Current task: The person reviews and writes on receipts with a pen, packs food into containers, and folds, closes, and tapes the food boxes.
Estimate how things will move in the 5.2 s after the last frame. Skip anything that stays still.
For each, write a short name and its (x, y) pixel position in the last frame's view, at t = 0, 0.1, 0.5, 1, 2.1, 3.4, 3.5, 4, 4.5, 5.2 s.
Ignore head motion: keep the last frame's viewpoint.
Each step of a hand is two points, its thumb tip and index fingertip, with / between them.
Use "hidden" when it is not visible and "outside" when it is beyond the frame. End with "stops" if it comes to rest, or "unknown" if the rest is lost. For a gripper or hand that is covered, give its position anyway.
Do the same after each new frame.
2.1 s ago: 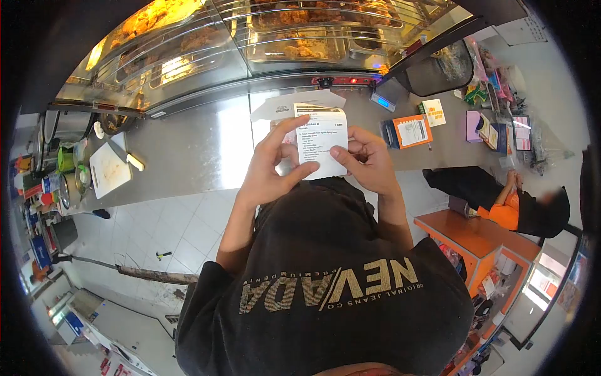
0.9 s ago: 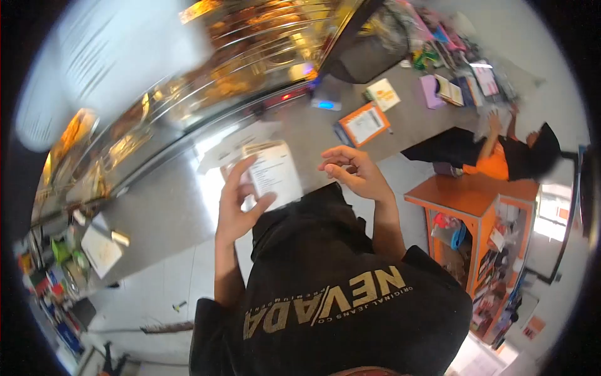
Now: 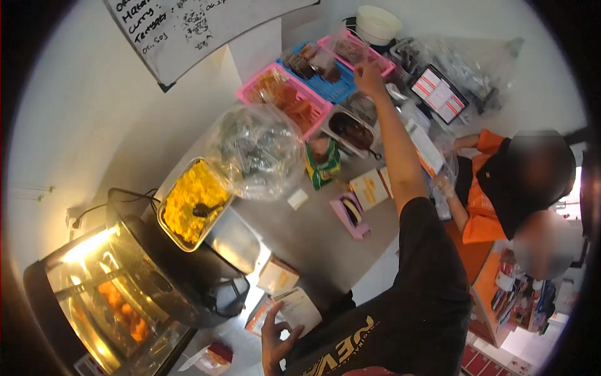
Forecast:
white printed receipt: (299, 311) (299, 303) (302, 278) (302, 287) outside (227, 229) (227, 224) (226, 221) (235, 250) outside
clear packet of red sauce: hidden hidden hidden (364, 30) (234, 341) hidden hidden hidden hidden (208, 357)
black serving scoop: (203, 211) (203, 211) (203, 211) (203, 211) hidden (180, 198) (186, 196) (206, 209) (208, 186) (232, 345)
left hand: (302, 328)/(280, 304) (303, 321)/(281, 298) (307, 294)/(286, 276) (307, 304)/(284, 285) outside (210, 235)/(223, 234) (209, 232)/(222, 232) (209, 233)/(216, 235) (237, 259)/(231, 254) outside
right hand: (355, 71)/(357, 69) (352, 48)/(355, 44) (350, 52)/(348, 51) (367, 26)/(371, 29) (224, 366)/(224, 362) (187, 211)/(171, 201) (190, 212)/(175, 201) (207, 216)/(205, 214) (198, 204)/(197, 205) (237, 373)/(235, 369)

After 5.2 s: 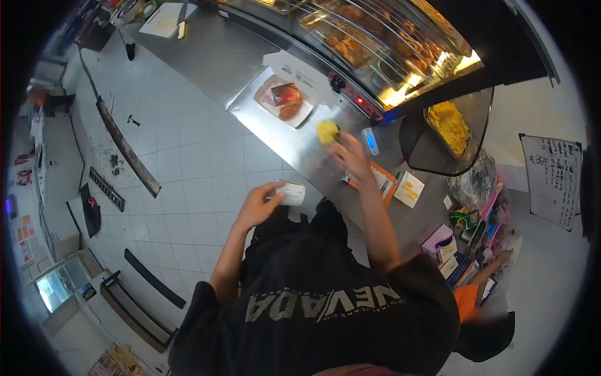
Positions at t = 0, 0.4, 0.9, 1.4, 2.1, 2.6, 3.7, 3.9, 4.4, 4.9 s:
white printed receipt: (291, 194) (245, 188) (376, 196) (422, 213) (286, 184) (319, 149) stops
black serving scoop: (332, 135) (306, 104) (437, 194) (444, 130) hidden hidden hidden hidden hidden hidden
portion of yellow food: (327, 131) (295, 119) stops
clear packet of green flakes: hidden hidden hidden hidden (319, 135) (281, 110) stops
clear ballpoint pen: hidden hidden (388, 211) (388, 211) hidden hidden (325, 165) (324, 167) (324, 168) (321, 170)
left hand: (281, 195)/(283, 186) (238, 201)/(235, 178) (365, 216)/(365, 178) (416, 227)/(414, 195) (278, 195)/(278, 171) (308, 156)/(319, 140) (305, 161)/(316, 145) stops
right hand: (334, 145)/(332, 141) (309, 122)/(307, 108) (441, 200)/(441, 198) (477, 165)/(476, 170) (343, 130)/(337, 131) (380, 217)/(382, 220) (315, 158)/(319, 159) (318, 158)/(321, 160) (316, 162)/(320, 164) (311, 163)/(316, 165)

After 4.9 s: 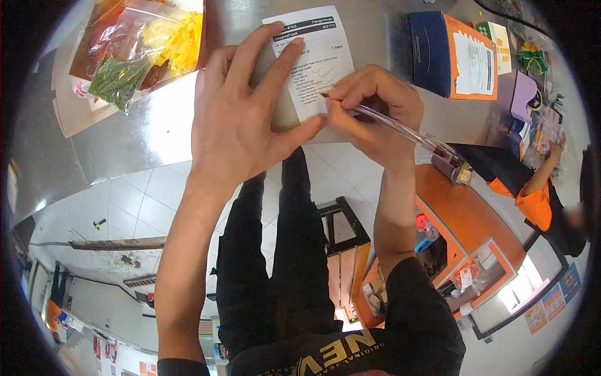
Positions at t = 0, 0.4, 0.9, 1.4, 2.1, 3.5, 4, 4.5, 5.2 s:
cardboard food box with red logo: (134, 55) (134, 55) (134, 55) (134, 55) (140, 47) (164, 46) (171, 40) (182, 51) (172, 47)
clear ballpoint pen: (394, 125) (404, 123) (384, 138) (358, 74) (342, 69) stops
left hand: (311, 115)/(302, 48) (311, 120)/(302, 48) (304, 121)/(302, 47) (315, 126)/(278, 39) unknown
right hand: (329, 104)/(348, 103) (345, 96)/(363, 98) (322, 116)/(340, 113) (339, 102)/(373, 102) unknown

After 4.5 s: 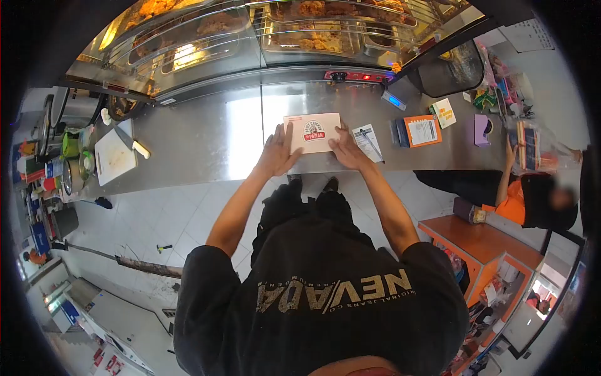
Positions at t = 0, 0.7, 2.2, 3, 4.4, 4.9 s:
white printed receipt: (367, 144) (367, 144) (367, 144) (367, 144) (367, 105) (333, 132)
cardboard food box with red logo: (313, 133) (313, 131) (308, 135) (325, 132) (326, 134) (330, 132)
left hand: (304, 153)/(287, 124) (298, 151)/(307, 123) (328, 156)/(326, 142) (334, 152)/(331, 135) (335, 161)/(325, 145) (320, 134)/(313, 112)
right hand: (328, 147)/(334, 132) (334, 151)/(312, 130) (490, 137)/(485, 139) (481, 160)/(479, 160) (367, 109)/(371, 100) (388, 123)/(396, 122)

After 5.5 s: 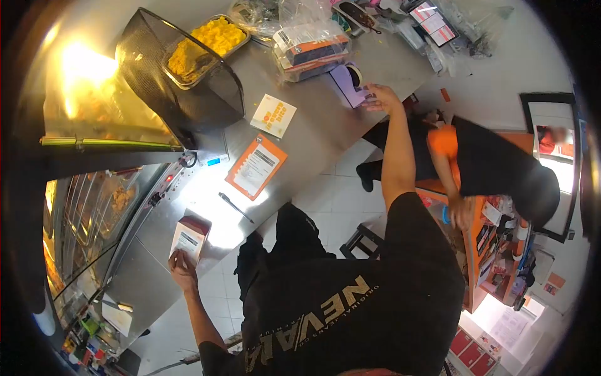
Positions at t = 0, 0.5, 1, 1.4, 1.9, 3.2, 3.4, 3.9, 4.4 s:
white printed receipt: (188, 243) (188, 243) (181, 252) (185, 248) (199, 250) (203, 238) stops
cardboard food box with red logo: (189, 241) (189, 240) (183, 249) (185, 245) (202, 247) (205, 236) stops
small white box with yellow lettering: (273, 116) (273, 116) (273, 116) (273, 116) (273, 116) (257, 160) (255, 162) (406, 116) (390, 59)
orange and navy box with label: (256, 167) (256, 167) (256, 167) (256, 167) (256, 167) (256, 167) (264, 178) (403, 127) (387, 71)
left hand: (183, 254)/(181, 251) (194, 261)/(183, 252) (197, 267)/(179, 259) (200, 268)/(180, 257) (207, 274)/(188, 256) (238, 197)/(219, 192) (242, 170)/(240, 165) (401, 108)/(389, 108) (372, 70)/(365, 72)
right hand: (366, 83)/(363, 89) (368, 111)/(368, 111) (173, 245)/(175, 243) (181, 246)/(189, 233) (279, 258)/(290, 258) (256, 150)/(280, 120) (257, 155)/(264, 136) (417, 116)/(417, 109) (405, 55)/(407, 55)

